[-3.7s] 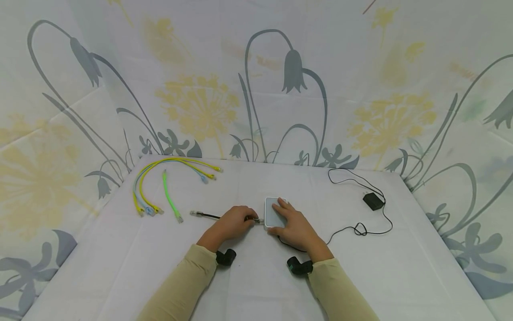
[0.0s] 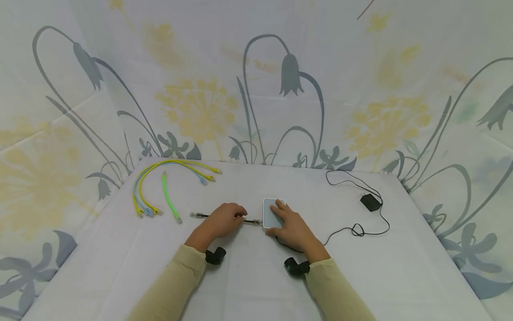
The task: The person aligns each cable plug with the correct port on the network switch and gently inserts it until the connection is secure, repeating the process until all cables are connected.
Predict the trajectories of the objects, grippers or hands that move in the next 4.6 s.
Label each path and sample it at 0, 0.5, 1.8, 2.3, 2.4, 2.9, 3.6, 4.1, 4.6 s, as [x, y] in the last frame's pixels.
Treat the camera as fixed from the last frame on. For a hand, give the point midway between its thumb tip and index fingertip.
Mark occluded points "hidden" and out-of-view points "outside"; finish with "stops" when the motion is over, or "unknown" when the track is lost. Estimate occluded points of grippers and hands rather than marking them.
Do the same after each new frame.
left hand: [248, 217] [231, 215] [190, 212] [182, 216] [181, 217] [184, 218] [191, 214] [196, 209] [201, 208]

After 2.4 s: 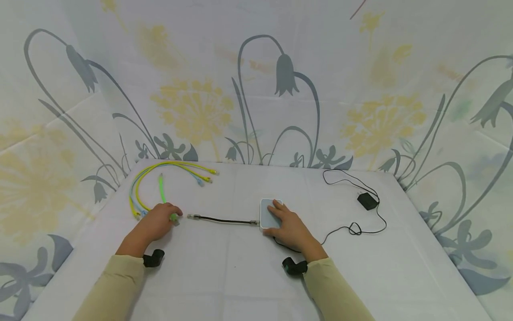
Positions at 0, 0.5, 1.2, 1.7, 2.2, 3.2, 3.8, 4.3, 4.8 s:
short green network cable: [163, 197] [163, 197] [159, 201] [162, 201] [165, 202] [177, 205] [185, 208] [188, 210] [194, 212]
left hand: [178, 219] [181, 220] [188, 215] [193, 210] [197, 209] [214, 209] [223, 210] [228, 212] [234, 213]

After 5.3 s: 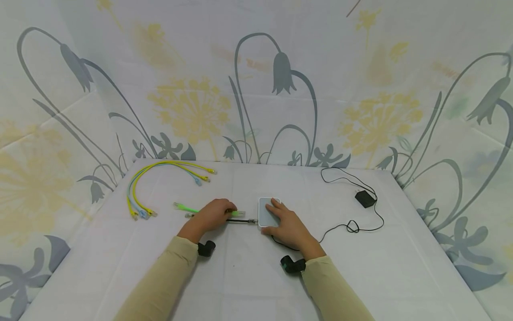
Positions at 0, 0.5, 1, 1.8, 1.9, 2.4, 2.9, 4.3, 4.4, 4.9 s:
short green network cable: [196, 212] [200, 214] [204, 214] [206, 214] stops
left hand: [237, 213] [242, 213] [245, 214] [249, 215] [249, 215] [249, 214] [251, 214] stops

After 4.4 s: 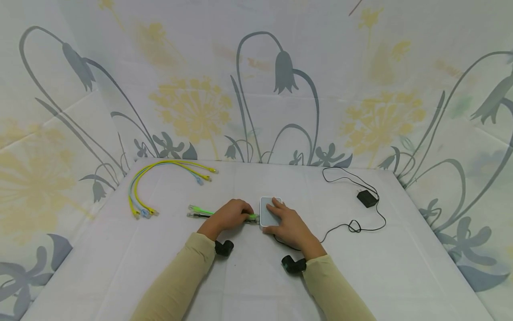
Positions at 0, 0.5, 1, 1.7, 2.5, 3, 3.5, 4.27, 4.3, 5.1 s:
short green network cable: [210, 214] [212, 215] [213, 215] [212, 216] [228, 218] stops
left hand: [254, 214] [255, 214] [255, 215] [255, 215] [246, 216] [233, 213] [220, 211] [200, 206] [199, 206] [181, 209]

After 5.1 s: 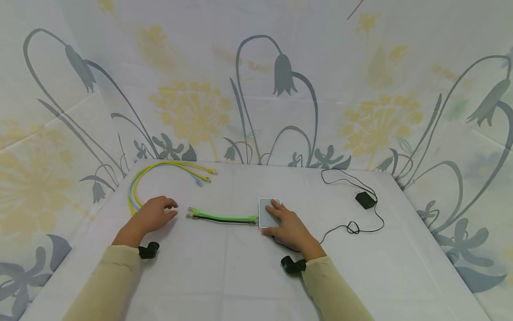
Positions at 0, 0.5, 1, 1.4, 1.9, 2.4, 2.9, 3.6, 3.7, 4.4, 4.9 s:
long yellow network cable: [151, 167] [151, 167] [151, 167] [152, 166] [151, 167] [152, 168] [153, 172] [155, 174] [156, 174] [160, 177] [165, 179]
left hand: [181, 210] [172, 213] [165, 215] [160, 215] [163, 214] [171, 209] [182, 204] [188, 203] [188, 202] [200, 200] [211, 199]

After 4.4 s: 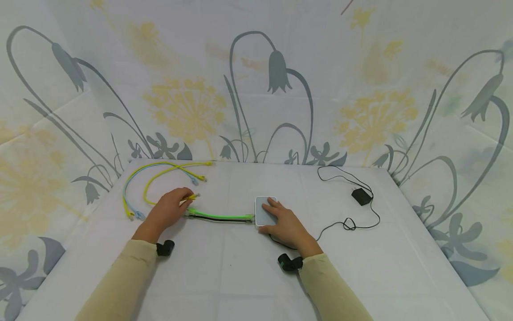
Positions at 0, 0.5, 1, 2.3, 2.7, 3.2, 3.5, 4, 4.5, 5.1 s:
long yellow network cable: [155, 177] [159, 179] [163, 181] [169, 183] [171, 184] [171, 184] stops
left hand: [196, 199] [207, 198] [217, 198] [236, 205] [240, 206] [243, 207] [243, 209] [246, 211] stops

